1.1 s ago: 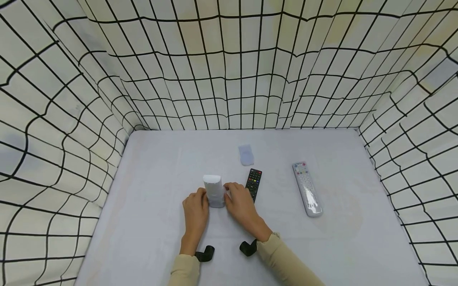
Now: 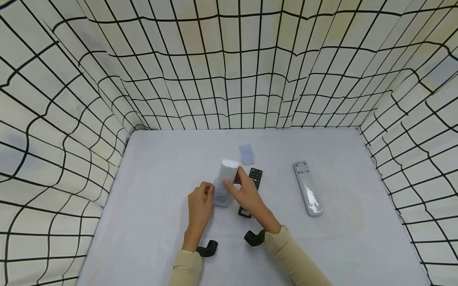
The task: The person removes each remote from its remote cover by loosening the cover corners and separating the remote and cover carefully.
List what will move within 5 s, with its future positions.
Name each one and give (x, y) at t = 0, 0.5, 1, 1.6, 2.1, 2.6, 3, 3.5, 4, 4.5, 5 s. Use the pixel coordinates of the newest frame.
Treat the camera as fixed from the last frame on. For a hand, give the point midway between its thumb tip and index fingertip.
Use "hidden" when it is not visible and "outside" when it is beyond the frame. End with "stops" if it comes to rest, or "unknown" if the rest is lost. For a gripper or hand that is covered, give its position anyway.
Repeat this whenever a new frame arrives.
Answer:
white remote: (226, 179) (235, 171) (246, 170) (253, 169) (258, 168) (258, 169) (256, 169) (255, 168) (256, 170) stops
clear remote cover: (222, 199) (225, 197) (233, 192) (238, 186) (240, 180) (239, 179) (237, 178) (234, 178) (238, 182) (239, 185) (242, 188)
left hand: (206, 187) (209, 184) (216, 187) (226, 193) (225, 187) (225, 184) (220, 184) (218, 186) (219, 187) (224, 191) (227, 194)
right hand: (217, 173) (229, 164) (242, 157) (253, 156) (259, 158) (260, 159) (259, 159) (257, 159) (256, 160) (257, 159) (261, 156)

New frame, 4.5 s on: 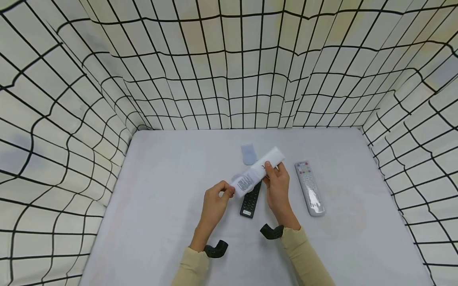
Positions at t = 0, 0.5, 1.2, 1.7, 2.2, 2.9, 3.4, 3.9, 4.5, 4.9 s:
white remote: (258, 171) (261, 171) (261, 172) (263, 172) (265, 171) (255, 175) (248, 182) (240, 193) stops
clear remote cover: (241, 185) (244, 188) (243, 191) (244, 191) (243, 193) (223, 177) (220, 166) (230, 162) (237, 158) (237, 158)
left hand: (226, 191) (228, 194) (227, 199) (228, 200) (226, 201) (207, 174) (206, 159) (219, 153) (224, 157) (226, 158)
right hand: (259, 159) (263, 157) (263, 157) (266, 156) (267, 156) (262, 170) (252, 188) (235, 200) stops

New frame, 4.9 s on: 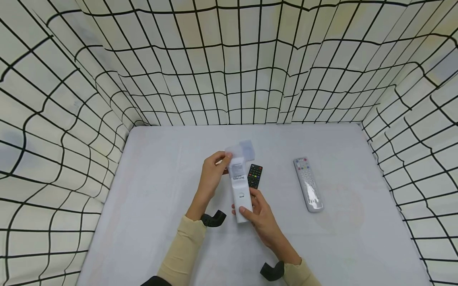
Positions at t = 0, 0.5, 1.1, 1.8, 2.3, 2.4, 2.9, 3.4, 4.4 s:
white remote: (240, 189) (240, 190) (238, 190) (234, 192) (233, 194) (234, 194) (233, 197) (234, 199) (239, 197)
clear remote cover: (235, 155) (234, 155) (232, 156) (224, 154) (223, 154) (223, 154) (220, 154) (220, 153) (224, 145)
left hand: (223, 155) (218, 152) (220, 151) (211, 148) (209, 147) (209, 147) (205, 144) (206, 142) (213, 133)

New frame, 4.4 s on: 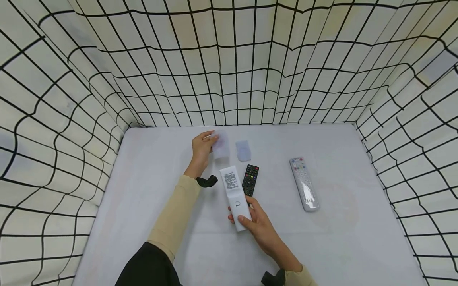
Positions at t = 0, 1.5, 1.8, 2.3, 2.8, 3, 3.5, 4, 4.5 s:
white remote: (235, 198) (240, 193) (237, 190) (233, 185) (229, 181) (228, 181) (223, 184) (218, 186) (213, 189)
left hand: (209, 134) (209, 139) (202, 140) (201, 159) (210, 172) (211, 172) (208, 173) (203, 175) (199, 179)
right hand: (231, 204) (234, 199) (232, 196) (226, 192) (221, 190) (221, 189) (216, 192) (213, 192) (211, 190)

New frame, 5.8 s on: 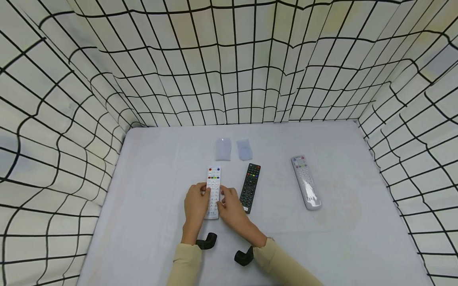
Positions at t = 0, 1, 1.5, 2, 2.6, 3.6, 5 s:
grey remote in translucent cover: (306, 183) (306, 183) (304, 180) (304, 182) (306, 181) (300, 178) (276, 180)
left hand: (200, 186) (259, 186) (281, 189) (290, 190) (294, 190) (291, 181) (269, 171)
right hand: (211, 193) (264, 191) (293, 190) (298, 194) (302, 196) (302, 184) (281, 158)

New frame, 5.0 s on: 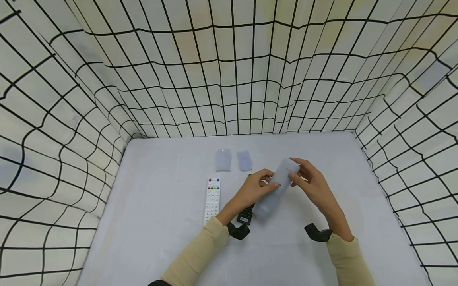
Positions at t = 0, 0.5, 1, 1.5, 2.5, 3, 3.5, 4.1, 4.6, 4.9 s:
grey remote in translucent cover: (276, 189) (269, 188) (266, 189) (265, 193) (263, 199) (260, 205) (259, 210) stops
left hand: (269, 180) (262, 175) (259, 178) (259, 181) (253, 190) (251, 196) stops
right hand: (280, 167) (266, 157) (265, 158) (266, 160) (266, 164) (264, 168) (259, 174) (259, 176) (256, 180) (255, 180)

